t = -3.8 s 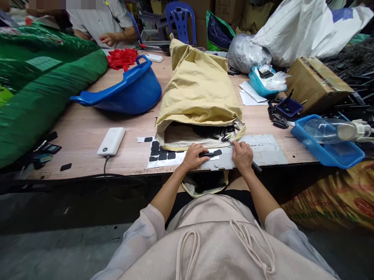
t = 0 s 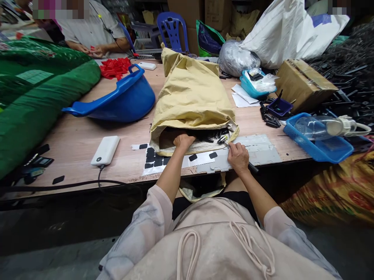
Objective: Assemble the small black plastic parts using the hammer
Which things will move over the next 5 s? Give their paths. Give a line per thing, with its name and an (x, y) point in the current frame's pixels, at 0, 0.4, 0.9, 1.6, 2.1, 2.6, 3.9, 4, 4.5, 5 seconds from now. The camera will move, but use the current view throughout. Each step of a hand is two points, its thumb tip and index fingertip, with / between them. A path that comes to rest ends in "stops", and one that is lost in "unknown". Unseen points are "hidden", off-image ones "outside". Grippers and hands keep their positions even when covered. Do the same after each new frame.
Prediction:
small metal hammer with black grip: (228, 145) (228, 146) (226, 147) (213, 160) (222, 152) (228, 145) stops
left hand: (195, 138)/(190, 139) (204, 156)/(204, 153) (206, 160)/(204, 156) (207, 158)/(205, 156) (205, 159)/(204, 156) (205, 162)/(203, 158) (212, 151)/(213, 153) (211, 140)/(210, 141) (208, 137)/(202, 141) (205, 139)/(201, 142)
right hand: (230, 149)/(229, 144) (230, 149)/(229, 144) (229, 151)/(225, 146) (215, 162)/(209, 156) (225, 155)/(220, 149) (232, 149)/(229, 144) stops

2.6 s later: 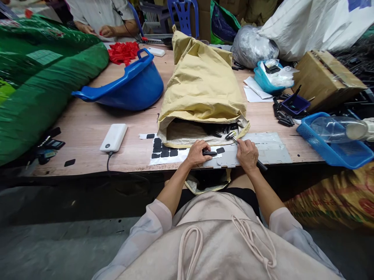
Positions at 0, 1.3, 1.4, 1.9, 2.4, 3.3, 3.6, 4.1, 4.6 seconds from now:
small metal hammer with black grip: (236, 141) (236, 142) (236, 142) (235, 142) (236, 141) (236, 140) (228, 149) (222, 155) (230, 149)
small black plastic part: hidden hidden hidden hidden (213, 137) (210, 151) stops
left hand: (211, 157)/(209, 153) (220, 146)/(220, 148) (219, 134)/(217, 136) (216, 131)/(209, 135) (213, 134)/(208, 136) (212, 154)/(212, 151) stops
right hand: (239, 145)/(237, 140) (239, 145)/(237, 140) (239, 145)/(237, 140) (238, 145)/(237, 140) (238, 145)/(237, 140) (239, 145)/(237, 140) (231, 152)/(226, 146) (225, 159)/(219, 152) (233, 153)/(228, 145)

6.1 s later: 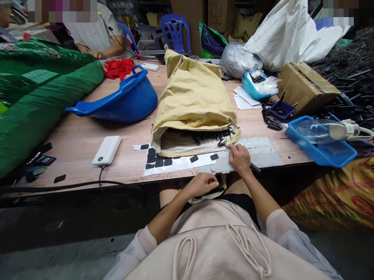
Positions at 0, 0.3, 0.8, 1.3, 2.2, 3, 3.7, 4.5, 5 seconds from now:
small metal hammer with black grip: (228, 147) (228, 148) (229, 147) (229, 147) (217, 157) (222, 156) (227, 147) stops
small black plastic part: hidden hidden (200, 146) (205, 158) (205, 156) (206, 157) (205, 159) hidden hidden
left hand: (215, 181)/(215, 182) (198, 140)/(193, 143) (201, 149)/(199, 149) (206, 161)/(206, 157) (206, 159)/(207, 156) (205, 159)/(206, 156) (206, 160)/(207, 157) (210, 189)/(212, 181) (187, 138)/(184, 135)
right hand: (231, 151)/(229, 146) (231, 151)/(229, 146) (231, 150)/(229, 146) (232, 151)/(229, 145) (220, 161)/(214, 154) (224, 159)/(219, 153) (231, 150)/(228, 146) stops

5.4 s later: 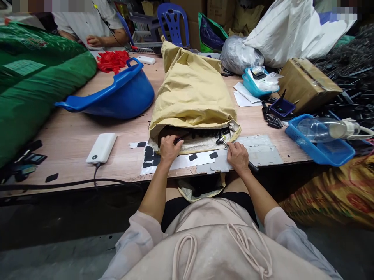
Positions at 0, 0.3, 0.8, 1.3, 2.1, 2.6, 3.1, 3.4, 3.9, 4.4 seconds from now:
small metal hammer with black grip: (227, 145) (227, 145) (225, 146) (214, 157) (229, 143) stops
small black plastic part: (180, 138) (206, 154) (207, 154) (204, 154) (207, 155) (206, 156) (219, 188) hidden hidden hidden
left hand: (184, 141)/(182, 139) (206, 156)/(206, 154) (207, 157)/(207, 154) (207, 157)/(207, 154) (207, 157)/(207, 153) (207, 159)/(207, 155) (217, 188)/(219, 185) (210, 186)/(209, 180) (196, 135)/(193, 138) (198, 149)/(196, 149)
right hand: (230, 149)/(227, 144) (230, 149)/(227, 144) (227, 150)/(223, 144) (217, 162)/(210, 154) (232, 147)/(229, 142) stops

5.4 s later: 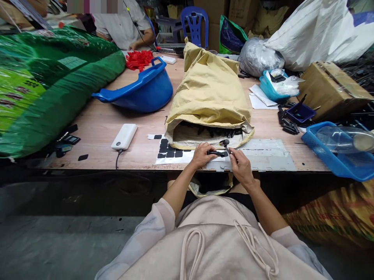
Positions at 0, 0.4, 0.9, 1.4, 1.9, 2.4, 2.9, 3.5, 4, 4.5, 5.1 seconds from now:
small metal hammer with black grip: (230, 152) (222, 156) (227, 157) (238, 145) (238, 145) (238, 146) (238, 146) (238, 146) (237, 146) (238, 145) (232, 154)
small black plastic part: (215, 152) (212, 152) (215, 153) (215, 153) (214, 154) (224, 189) hidden hidden hidden hidden hidden
left hand: (216, 156)/(216, 152) (216, 155)/(215, 153) (216, 155)/(216, 152) (213, 156)/(214, 152) (213, 157)/(214, 153) (223, 189)/(224, 187) (219, 191)/(220, 183) (202, 132)/(200, 132) (214, 155)/(215, 152) stops
right hand: (232, 155)/(227, 148) (224, 160)/(218, 153) (230, 160)/(225, 152) (242, 148)/(239, 143) (241, 149)/(238, 144) (241, 150)/(238, 144) (241, 149)/(238, 144) (241, 149)/(238, 144) (241, 149)/(238, 144) (242, 148)/(239, 143) (232, 157)/(228, 152)

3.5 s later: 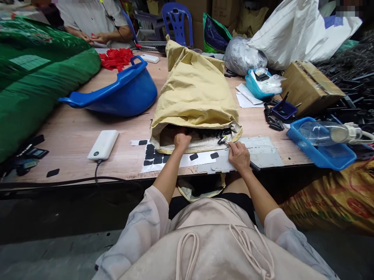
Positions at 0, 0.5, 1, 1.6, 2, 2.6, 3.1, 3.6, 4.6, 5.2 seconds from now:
small metal hammer with black grip: (228, 145) (228, 145) (228, 144) (222, 154) (229, 152) (222, 156) (228, 152) (228, 151) (225, 151) (219, 154)
left hand: (191, 133)/(189, 133) (205, 157)/(206, 153) (206, 157)/(206, 153) (207, 157)/(206, 153) (204, 160)/(206, 152) (204, 158)/(206, 150) (203, 154)/(201, 142) (205, 158)/(206, 152) stops
right hand: (231, 148)/(228, 144) (231, 148)/(229, 143) (232, 147)/(229, 142) (223, 157)/(218, 152) (228, 153)/(226, 149) (222, 158)/(220, 152) (226, 153)/(224, 149) (226, 154)/(224, 150) (224, 155)/(222, 150) (219, 159)/(214, 151)

